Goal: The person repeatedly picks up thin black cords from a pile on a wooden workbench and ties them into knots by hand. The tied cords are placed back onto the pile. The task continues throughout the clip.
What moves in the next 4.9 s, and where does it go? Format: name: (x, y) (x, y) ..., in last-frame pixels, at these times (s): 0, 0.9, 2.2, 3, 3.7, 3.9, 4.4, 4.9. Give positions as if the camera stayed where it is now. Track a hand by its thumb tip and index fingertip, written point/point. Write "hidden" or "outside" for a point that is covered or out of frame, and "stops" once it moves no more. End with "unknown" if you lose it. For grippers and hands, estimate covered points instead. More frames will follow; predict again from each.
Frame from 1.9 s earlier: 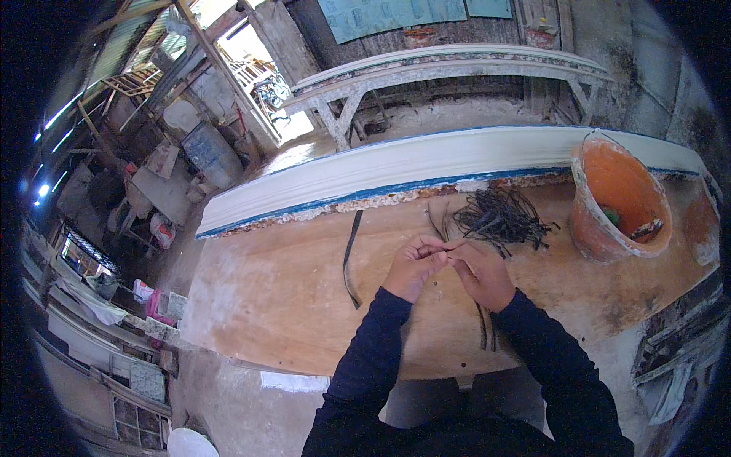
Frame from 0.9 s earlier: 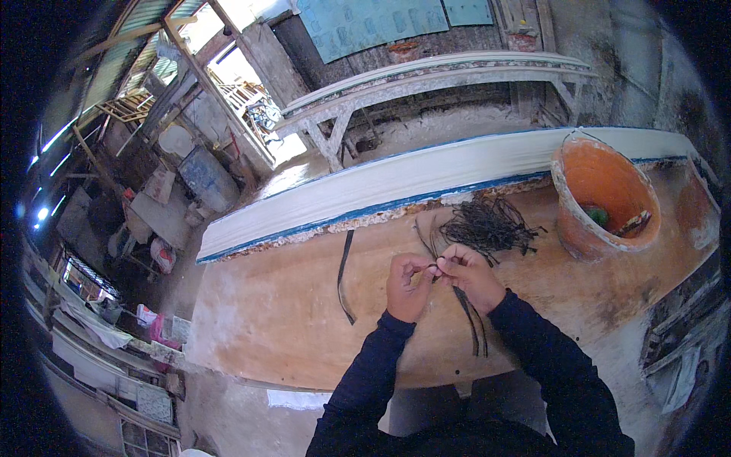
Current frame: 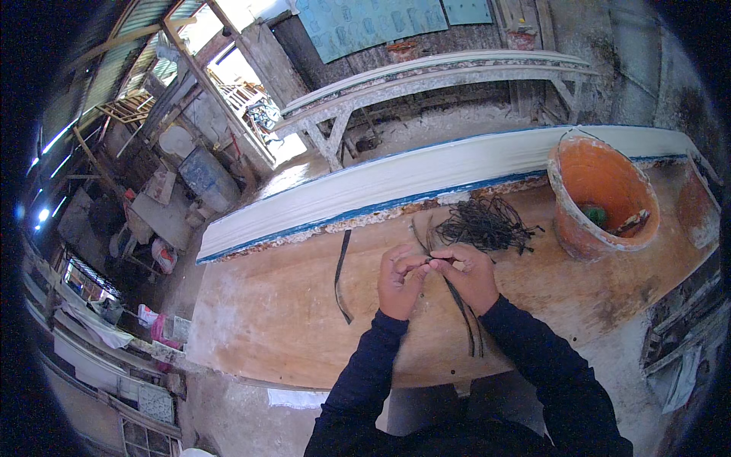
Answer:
thin black cord: (431, 259) (430, 263) hidden hidden (445, 287) (440, 285) (435, 278) (421, 266)
left hand: (426, 268)/(410, 249) (427, 267)/(417, 253) (462, 254)/(460, 247) (469, 233)/(468, 233) (434, 251)/(434, 253) (428, 251)/(429, 254) (419, 256)/(427, 249) (419, 264)/(424, 266)
right hand: (436, 263)/(437, 255) (437, 268)/(439, 264) (479, 243)/(473, 239) (495, 229)/(491, 224) (446, 267)/(452, 263) (439, 267)/(445, 265) (429, 270)/(431, 260) (426, 274)/(427, 260)

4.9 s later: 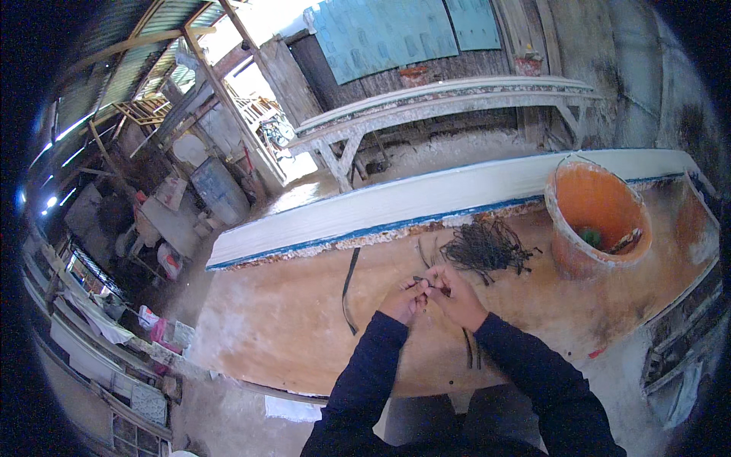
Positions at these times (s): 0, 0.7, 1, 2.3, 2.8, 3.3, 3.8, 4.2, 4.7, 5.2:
thin black cord: (425, 282) (440, 301) (437, 290) (434, 285) (444, 273) (416, 280) (427, 288) (444, 281) (439, 270) (418, 290)
left hand: (423, 281)/(428, 284) (426, 276)/(422, 284) (437, 281)/(432, 266) (425, 278)/(422, 285) (428, 280)/(425, 281) (397, 267)/(395, 266) (414, 275)/(416, 276) (425, 283)/(426, 282) (421, 281)/(419, 280) (403, 274)/(404, 270)
right hand: (429, 290)/(431, 277) (433, 289)/(439, 282) (434, 290)/(441, 289) (444, 279)/(446, 271) (465, 265)/(459, 256) (438, 296)/(433, 296) (436, 306)/(439, 303) (457, 267)/(455, 265) (466, 254)/(464, 253) (431, 313)/(430, 309)

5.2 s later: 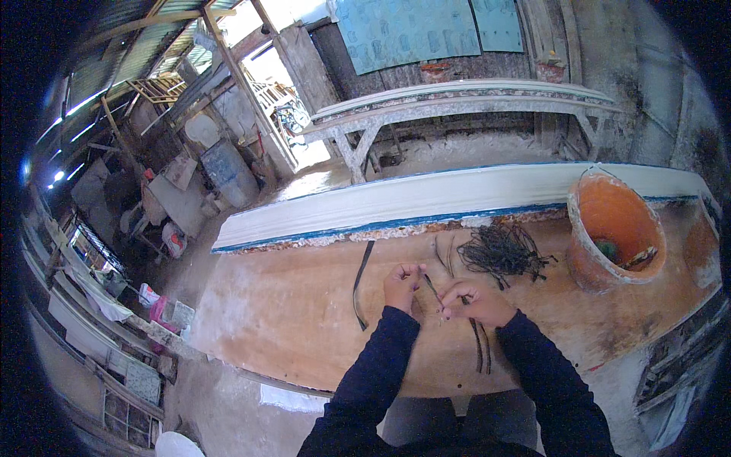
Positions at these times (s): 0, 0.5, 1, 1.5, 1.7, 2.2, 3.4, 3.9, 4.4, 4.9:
thin black cord: (433, 289) (476, 287) (435, 271) (433, 291) (452, 285) (445, 269) (449, 267) (430, 295) (451, 282) (463, 279)
left hand: (418, 270)/(419, 267) (462, 303)/(458, 301) (420, 265)/(417, 271) (426, 273)/(424, 276) (452, 295)/(447, 296) (424, 269)/(420, 273) (430, 270)/(426, 276) (420, 267)/(419, 268) (443, 280)/(440, 280) (449, 288)/(446, 291)
right hand: (446, 313)/(444, 309) (480, 264)/(479, 258) (463, 278)/(463, 274) (437, 317)/(436, 310) (461, 277)/(463, 274) (469, 270)/(466, 266) (474, 268)/(473, 263) (440, 323)/(439, 317) (462, 277)/(470, 277) (471, 267)/(470, 261)

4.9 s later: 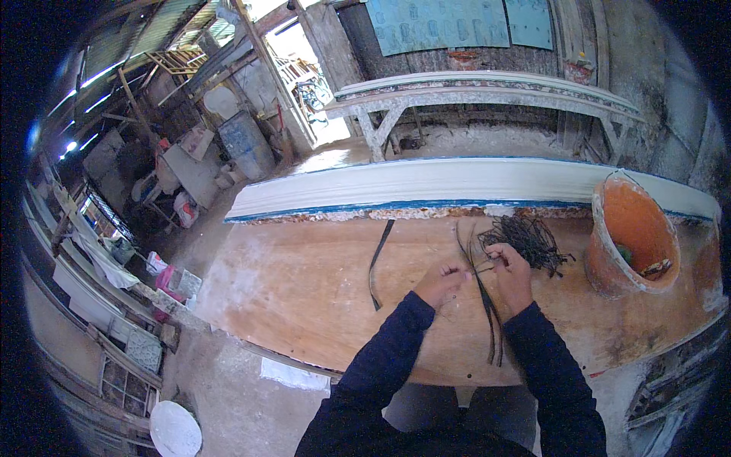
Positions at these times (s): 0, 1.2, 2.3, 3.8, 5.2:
thin black cord: (482, 267) (482, 279) (452, 263) (501, 274) (442, 259)
left hand: (466, 276)/(463, 278) (473, 285)/(474, 282) (435, 245)/(428, 250) (491, 309)/(490, 303) (420, 237)/(421, 241)
right hand: (491, 256)/(491, 250) (489, 260)/(492, 261) (469, 276)/(472, 272) (503, 247)/(502, 242) (464, 282)/(469, 281)

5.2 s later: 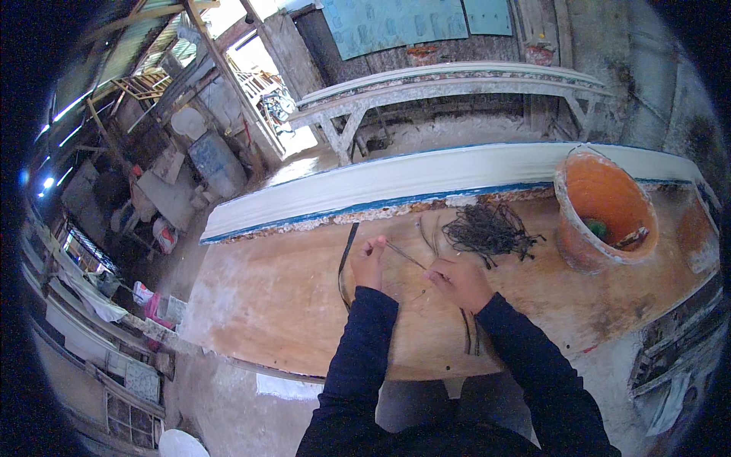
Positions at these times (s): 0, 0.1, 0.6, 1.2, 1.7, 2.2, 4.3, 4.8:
thin black cord: (407, 256) (413, 249) (497, 232) hidden hidden hidden hidden hidden
thin black cord: (467, 329) (467, 329) (467, 329) (452, 290) (451, 284) (439, 262) (419, 255) (406, 252)
thin black cord: (476, 331) (476, 331) (476, 331) (458, 295) (457, 290) (446, 273) (439, 285) (439, 285)
left hand: (382, 237)/(385, 241) (385, 238)/(388, 240) (382, 241)/(388, 240) (394, 244)/(399, 243) (421, 258)/(422, 252) (424, 266)/(428, 249) (381, 243)/(380, 237) (356, 235)/(355, 229)
right hand: (430, 276)/(435, 275) (444, 262)/(449, 261) (492, 230)/(496, 228) (448, 289)/(454, 283) (448, 280)/(453, 270) (446, 269)/(447, 257) (442, 258)/(442, 274) (439, 264)/(437, 276)

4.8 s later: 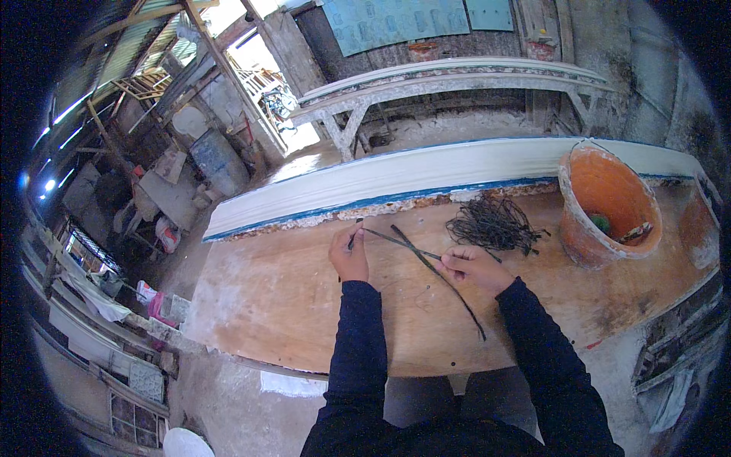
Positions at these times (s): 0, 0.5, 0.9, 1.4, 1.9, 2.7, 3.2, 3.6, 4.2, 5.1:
thin black cord: (411, 247) (422, 228) (429, 220) (416, 191) (423, 195) (418, 213) (426, 242) (421, 245) (423, 244) (413, 209)
left hand: (360, 231)/(359, 225) (365, 233)/(362, 228) (378, 238)/(375, 234) (399, 247)/(395, 243) (434, 255)/(435, 254) (437, 260)/(439, 258) (433, 255)/(437, 255) (427, 250)/(430, 248) (428, 252)/(431, 253) (430, 252)/(432, 254)
right hand: (444, 258)/(442, 271) (469, 236)/(462, 236) (492, 219)/(481, 209) (464, 237)/(458, 227) (446, 256)/(445, 254) (443, 264)/(447, 258) (442, 264)/(447, 259) (444, 267)/(438, 256) (439, 266)/(438, 261) (442, 256)/(441, 255)

